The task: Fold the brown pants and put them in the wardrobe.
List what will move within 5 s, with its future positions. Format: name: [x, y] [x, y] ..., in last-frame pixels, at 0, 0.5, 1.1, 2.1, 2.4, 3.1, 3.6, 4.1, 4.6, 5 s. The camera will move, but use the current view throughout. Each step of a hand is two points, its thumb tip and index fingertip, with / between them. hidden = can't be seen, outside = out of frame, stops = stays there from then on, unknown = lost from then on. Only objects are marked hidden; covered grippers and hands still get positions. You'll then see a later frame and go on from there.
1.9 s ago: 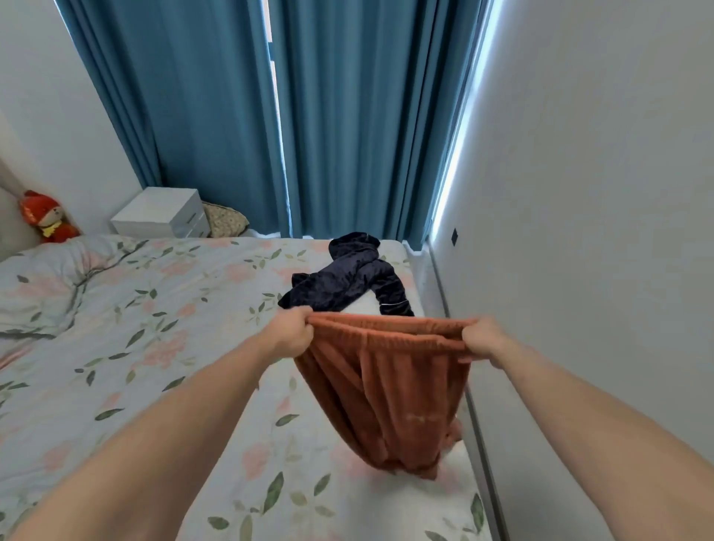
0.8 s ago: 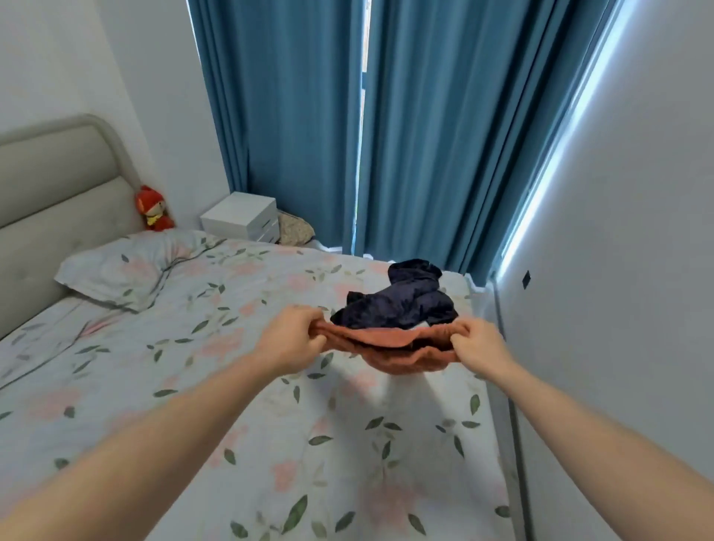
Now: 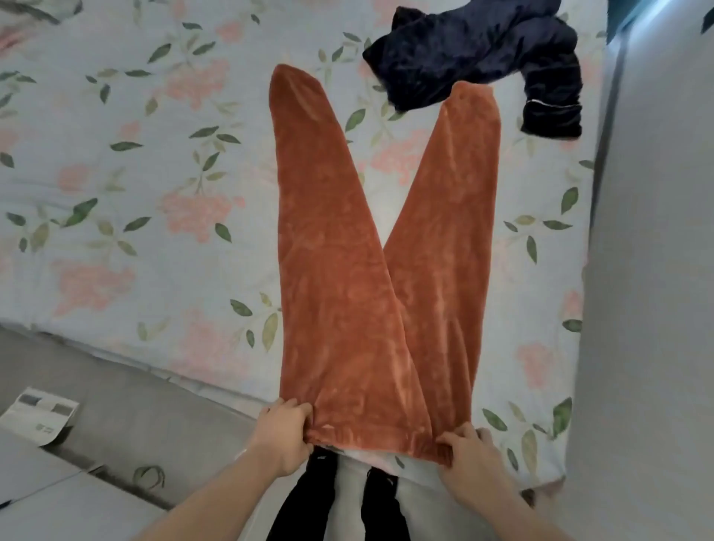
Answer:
brown fleece pants: [379, 292] [381, 292] [389, 290] [429, 293] [430, 287] [439, 280] [437, 263] [433, 238] [440, 227] [441, 212]
left hand: [313, 438]/[310, 425] [315, 421]/[288, 408] [335, 401]/[341, 372] [456, 441]/[463, 422] [417, 364]/[426, 358] [402, 294]/[395, 294] [389, 220]/[340, 188] [391, 222]/[335, 185] [401, 219]/[333, 185] [402, 218]/[333, 184]
right hand: [445, 462]/[433, 441] [382, 433]/[389, 394] [410, 448]/[407, 422] [481, 394]/[464, 376] [453, 335]/[456, 333] [488, 299]/[484, 303] [436, 221]/[452, 207] [459, 179]/[450, 186] [428, 180]/[438, 157] [432, 135]/[429, 145]

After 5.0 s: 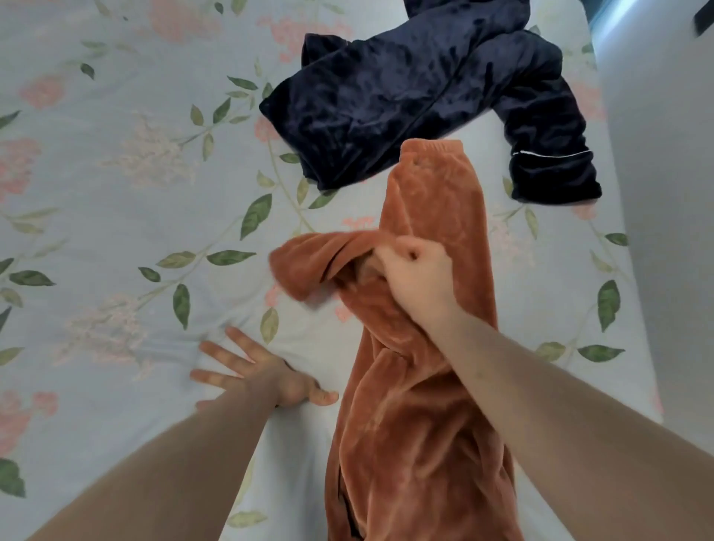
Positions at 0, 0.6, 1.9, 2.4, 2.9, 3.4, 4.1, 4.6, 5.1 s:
brown fleece pants: [418, 396] [426, 387] [427, 382] [429, 438] outside outside outside outside [432, 538]
left hand: [349, 391]/[222, 335] [351, 387]/[222, 337] [348, 387]/[222, 336] [343, 401]/[222, 332] [430, 463]/[359, 313] [428, 517]/[465, 509] [398, 495]/[408, 454] outside/[424, 534] [421, 382]/[357, 328]
right hand: [380, 244]/[378, 262] [463, 225]/[515, 213] [425, 185]/[441, 190] [452, 224]/[458, 218] [491, 393]/[492, 353] [552, 497]/[516, 489] [462, 517]/[452, 454] [507, 531]/[474, 511] [456, 385]/[522, 349]

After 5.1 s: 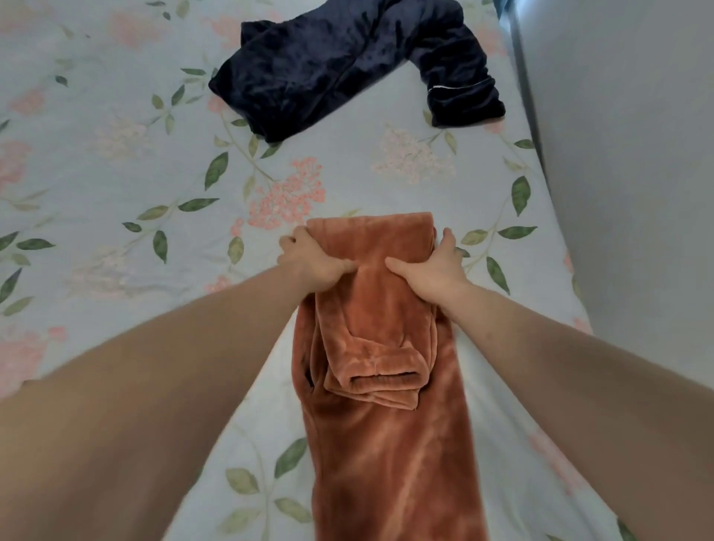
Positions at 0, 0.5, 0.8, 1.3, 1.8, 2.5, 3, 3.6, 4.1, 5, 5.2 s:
brown fleece pants: [385, 385] [387, 389] [390, 395] [402, 515] outside outside outside outside outside outside outside
left hand: [358, 262]/[306, 236] [361, 286]/[321, 268] [349, 279]/[343, 270] [319, 410]/[321, 380] outside outside [363, 523]/[369, 499] outside/[330, 436] [372, 531]/[335, 440] outside outside
right hand: [383, 256]/[442, 231] [391, 277]/[408, 262] [405, 289]/[418, 269] [462, 428]/[465, 371] outside outside outside outside/[496, 500] [422, 526]/[489, 481] outside outside

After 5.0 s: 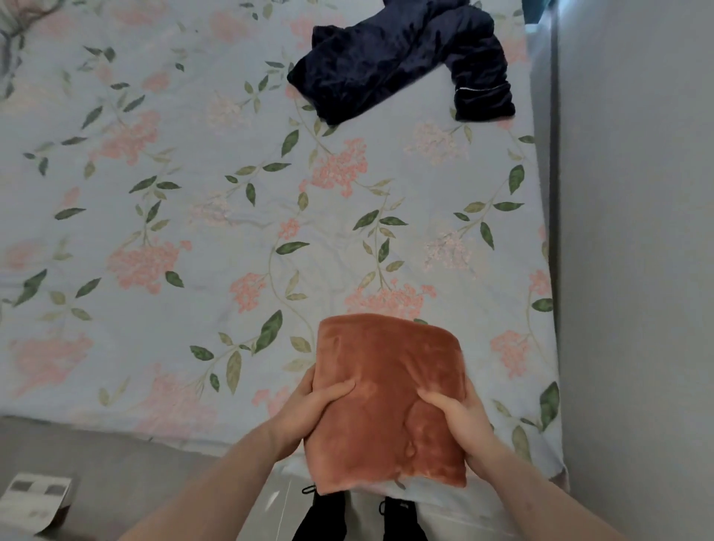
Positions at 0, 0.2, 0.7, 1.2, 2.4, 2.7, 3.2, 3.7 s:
brown fleece pants: [386, 402] [384, 430] outside hidden hidden hidden hidden hidden
left hand: [362, 385]/[340, 362] [345, 436]/[315, 386] outside unknown
right hand: [417, 394]/[431, 370] [426, 418]/[439, 381] outside/[244, 377] unknown

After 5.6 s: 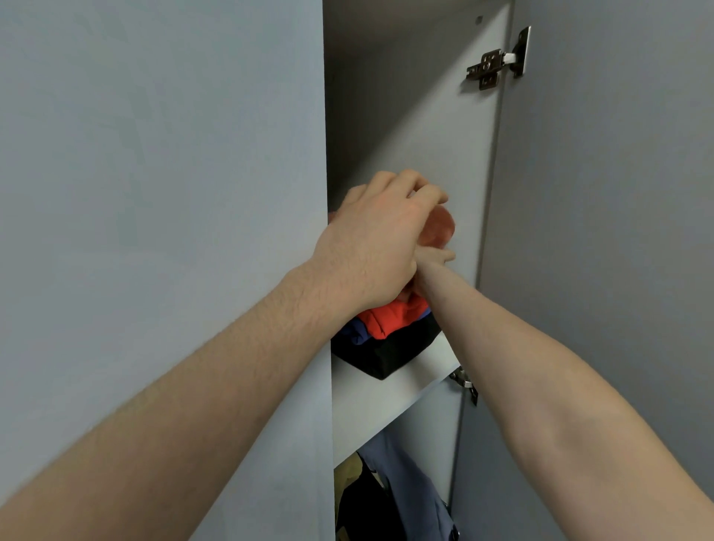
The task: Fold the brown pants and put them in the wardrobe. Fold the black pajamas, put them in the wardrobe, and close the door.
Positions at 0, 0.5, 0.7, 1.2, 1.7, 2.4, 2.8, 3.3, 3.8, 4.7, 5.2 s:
brown fleece pants: [433, 229] [410, 240] [402, 244] [383, 254] [383, 254] hidden hidden hidden hidden hidden hidden
left hand: [430, 239]/[442, 194] [408, 234]/[442, 186] [408, 229]/[438, 193] [388, 346]/[434, 301] [417, 486]/[459, 440] unknown

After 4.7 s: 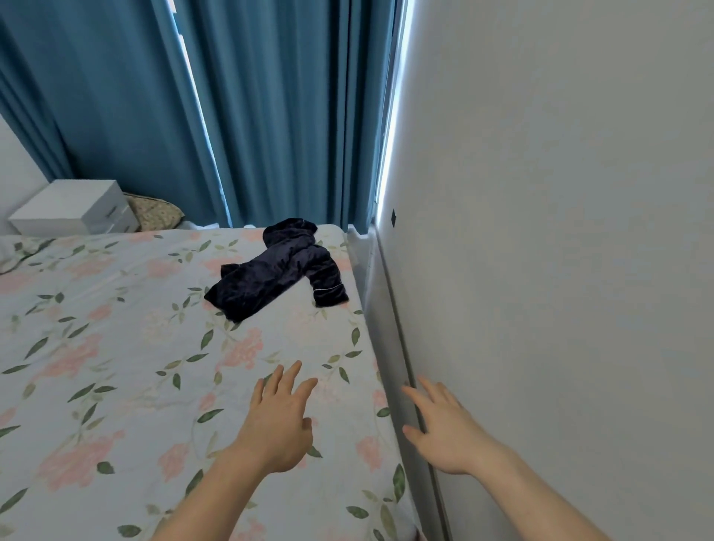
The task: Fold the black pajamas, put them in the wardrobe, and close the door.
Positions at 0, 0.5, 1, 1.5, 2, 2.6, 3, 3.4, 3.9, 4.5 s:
black velvet pajama top: [277, 268] [277, 268] [277, 268] [277, 268] [283, 266] [284, 268] [281, 245] [284, 242] [273, 253] [259, 301]
left hand: [306, 408]/[313, 367] [325, 362]/[316, 331] [304, 359]/[290, 330] [289, 309]/[276, 292] [285, 278]/[277, 272] [288, 287]/[283, 282] [319, 229]/[295, 219] [271, 204]/[283, 195] [263, 154]/[271, 135] [155, 214]/[161, 203]
right hand: [404, 421]/[404, 378] [393, 338]/[382, 315] [374, 329]/[361, 309] [345, 288]/[338, 278] [330, 278]/[332, 272] [321, 275]/[318, 273] [301, 216]/[296, 223] [308, 205]/[302, 201] [320, 255]/[321, 229] [310, 236]/[313, 245]

